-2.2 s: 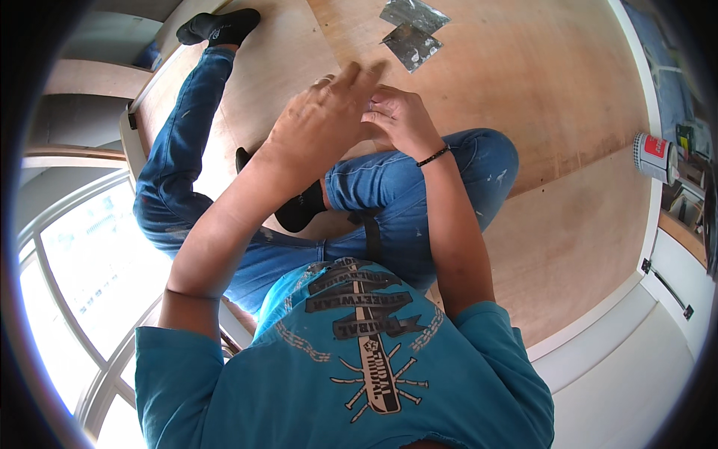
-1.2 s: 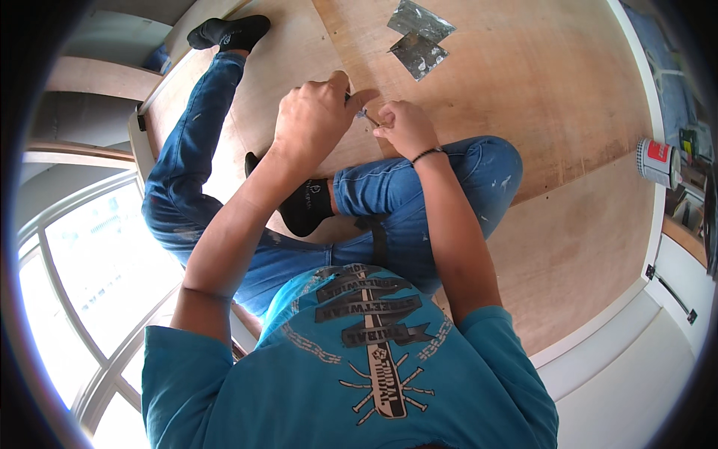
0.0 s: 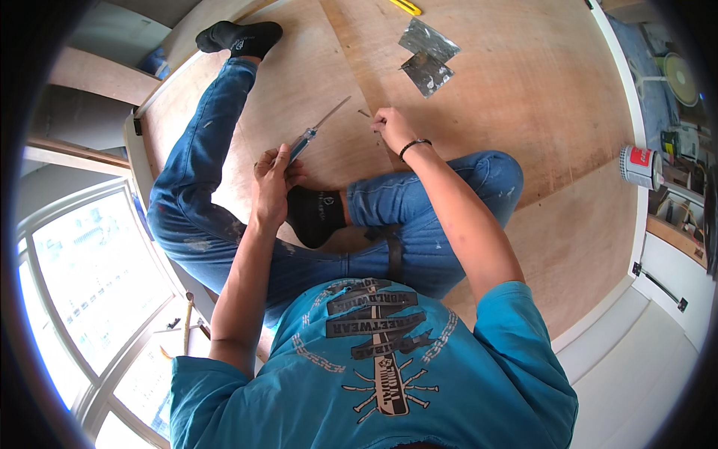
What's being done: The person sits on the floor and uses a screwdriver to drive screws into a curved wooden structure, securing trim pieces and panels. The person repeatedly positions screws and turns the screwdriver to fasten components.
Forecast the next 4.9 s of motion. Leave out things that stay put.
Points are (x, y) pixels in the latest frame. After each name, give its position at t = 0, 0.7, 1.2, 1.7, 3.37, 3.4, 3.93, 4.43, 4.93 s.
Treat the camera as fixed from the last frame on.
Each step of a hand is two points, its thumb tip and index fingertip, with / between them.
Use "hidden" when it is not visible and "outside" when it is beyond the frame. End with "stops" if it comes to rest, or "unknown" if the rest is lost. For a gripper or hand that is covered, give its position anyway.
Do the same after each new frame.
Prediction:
blue screwdriver handle: (296, 147) (381, 184) (299, 166) (306, 172) (333, 209) (333, 210) (359, 193) (329, 173) (323, 156)
metal screwdriver shaft: (333, 111) (349, 125) (369, 142) (373, 146) (381, 192) (382, 193) (395, 176) (364, 154) (357, 151)
dark metal screw: (379, 121) (379, 92) stops
left hand: (282, 146)/(290, 152) (380, 201)/(375, 192) (299, 178)/(300, 151) (307, 184)/(309, 155) (357, 221)/(353, 197) (355, 222)/(354, 195) (375, 195)/(375, 177) (345, 169)/(343, 161) (324, 175)/(336, 151)
right hand: (370, 124)/(374, 122) (424, 76)/(422, 74) (404, 142)/(395, 132) (409, 146)/(394, 135) (411, 190)/(406, 186) (410, 193)/(407, 188) (414, 171)/(409, 149) (555, 260)/(567, 262) (552, 259)/(564, 261)

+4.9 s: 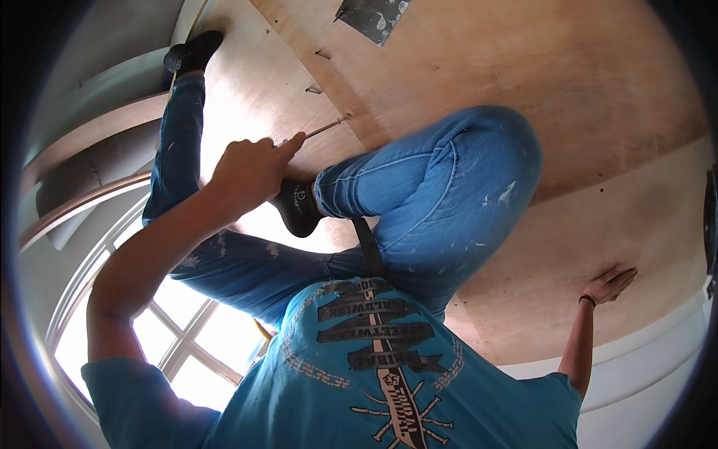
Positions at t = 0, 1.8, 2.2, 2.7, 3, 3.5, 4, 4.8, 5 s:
blue screwdriver handle: (278, 147) (290, 123) (278, 172) (283, 159) (290, 172) (295, 115) (295, 172) (283, 124) (289, 169)
metal screwdriver shaft: (323, 129) (327, 123) (324, 133) (326, 129) (334, 128) (334, 114) (337, 128) (329, 117) (337, 127)
left hand: (283, 168)/(296, 136) (273, 150)/(295, 130) (294, 151)/(303, 153) (302, 157)/(300, 147) (303, 148)/(313, 149) (278, 134)/(308, 114) (303, 148)/(318, 145) (279, 149)/(298, 122) (308, 147)/(313, 148)

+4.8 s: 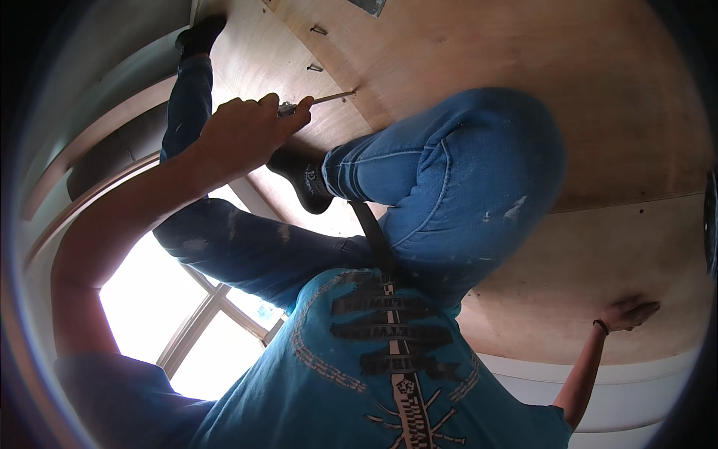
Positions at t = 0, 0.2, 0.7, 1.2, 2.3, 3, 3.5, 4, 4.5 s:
blue screwdriver handle: (283, 110) (289, 157) (285, 102) (280, 126) (222, 59) (211, 34) (213, 42) hidden hidden
metal screwdriver shaft: (332, 98) (338, 109) (332, 96) (330, 102) (242, 27) (248, 16) (256, 11) (243, 14) hidden
left hand: (281, 136)/(299, 107) (307, 134)/(315, 133) (267, 132)/(304, 100) (289, 129)/(302, 112) (231, 55)/(234, 43) (219, 38)/(228, 31) (224, 26)/(234, 31) (225, 33)/(234, 24) (222, 30)/(227, 20)
right hand: (641, 296)/(659, 303) (641, 297)/(658, 304) (641, 296)/(658, 303) (641, 296)/(658, 301) (660, 271)/(660, 297) (656, 280)/(656, 304) stops

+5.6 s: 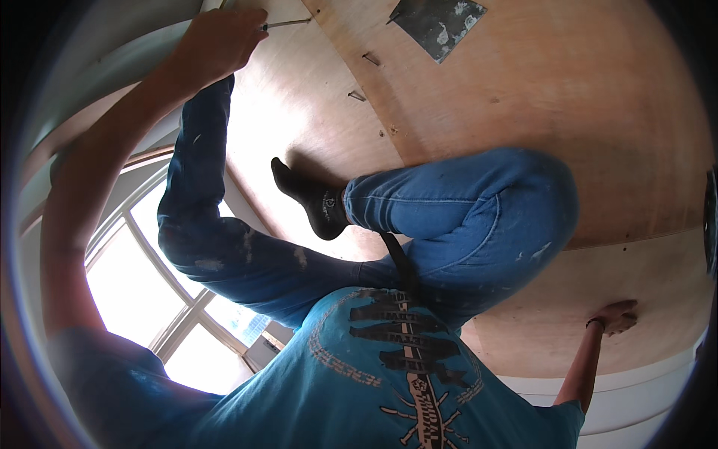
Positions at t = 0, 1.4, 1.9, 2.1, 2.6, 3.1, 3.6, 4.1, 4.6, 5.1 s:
blue screwdriver handle: (259, 28) (266, 48) (211, 87) (226, 180) (287, 193) (291, 189) (302, 194) (364, 166) (440, 220) (414, 275)
metal screwdriver shaft: (288, 22) (291, 29) (227, 54) (225, 141) (300, 165) (305, 164) (315, 171) (340, 111) (403, 151) (244, 115)
dark metal screw: (357, 95) (357, 95) (368, 88) (379, 87) (404, 111) (408, 113) (422, 111) (391, 126) (352, 148) (352, 148)
left hand: (256, 34)/(254, 26) (281, 31)/(281, 46) (205, 81)/(227, 71) (215, 175)/(232, 157) (287, 195)/(300, 180) (292, 192)/(303, 176) (303, 200)/(313, 181) (348, 172)/(363, 151) (416, 148)/(439, 161) (245, 114)/(269, 113)
right hand: (635, 298)/(632, 318) (667, 281)/(674, 274) (372, 89)/(382, 79) (374, 85)/(378, 79) (397, 116)/(398, 111) (407, 114)/(406, 112) (411, 118)/(415, 106) (374, 196)/(387, 161) (424, 214)/(444, 188) (396, 268)/(425, 248)

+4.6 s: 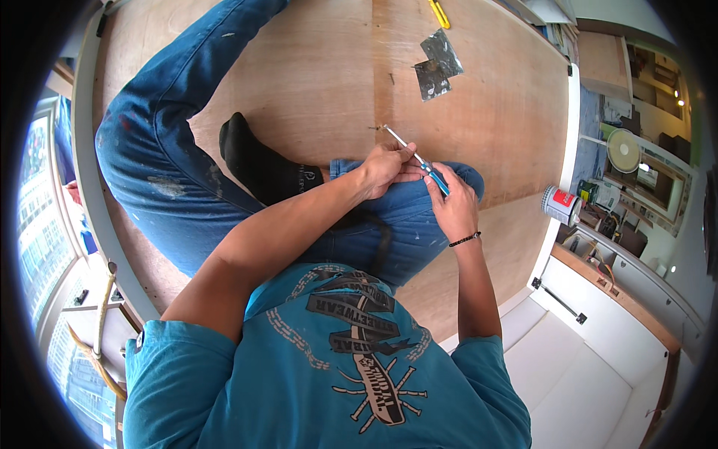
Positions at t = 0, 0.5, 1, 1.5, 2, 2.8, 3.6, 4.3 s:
blue screwdriver handle: (438, 181) (452, 201) (490, 207) (469, 210) (464, 210) (434, 169) (428, 169) (424, 155)
metal screwdriver shaft: (402, 143) (357, 51) (450, 170) (431, 181) (436, 192) (399, 141) (395, 143) (393, 139)
left hand: (416, 142)/(418, 154) (383, 57)/(391, 72) (441, 169)/(446, 164) (424, 180)/(425, 177) (417, 187)/(420, 185) (405, 139)/(411, 151) (399, 141)/(406, 151) (394, 131)/(404, 143)
right hand: (429, 177)/(438, 165) (442, 199)/(452, 187) (479, 207)/(491, 190) (462, 214)/(470, 192) (454, 213)/(460, 191) (427, 166)/(432, 153) (422, 165)/(427, 154) (419, 158)/(426, 152)

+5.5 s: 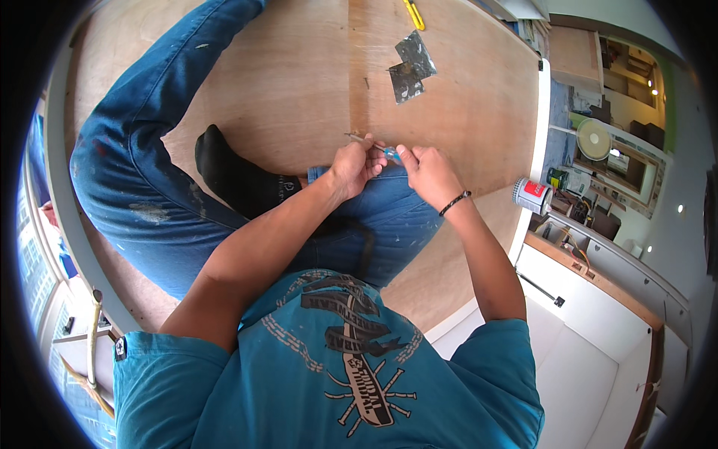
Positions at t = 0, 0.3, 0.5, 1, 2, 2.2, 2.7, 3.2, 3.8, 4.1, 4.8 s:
right hand: (399, 151)/(411, 165) (391, 158)/(408, 159) (396, 156)/(409, 152) (384, 163)/(397, 157) (394, 149)/(402, 167) (391, 154)/(408, 157) (385, 163)/(403, 161) (393, 153)/(404, 166) (397, 151)/(397, 171) (386, 152)/(386, 173) (382, 154)/(394, 159)

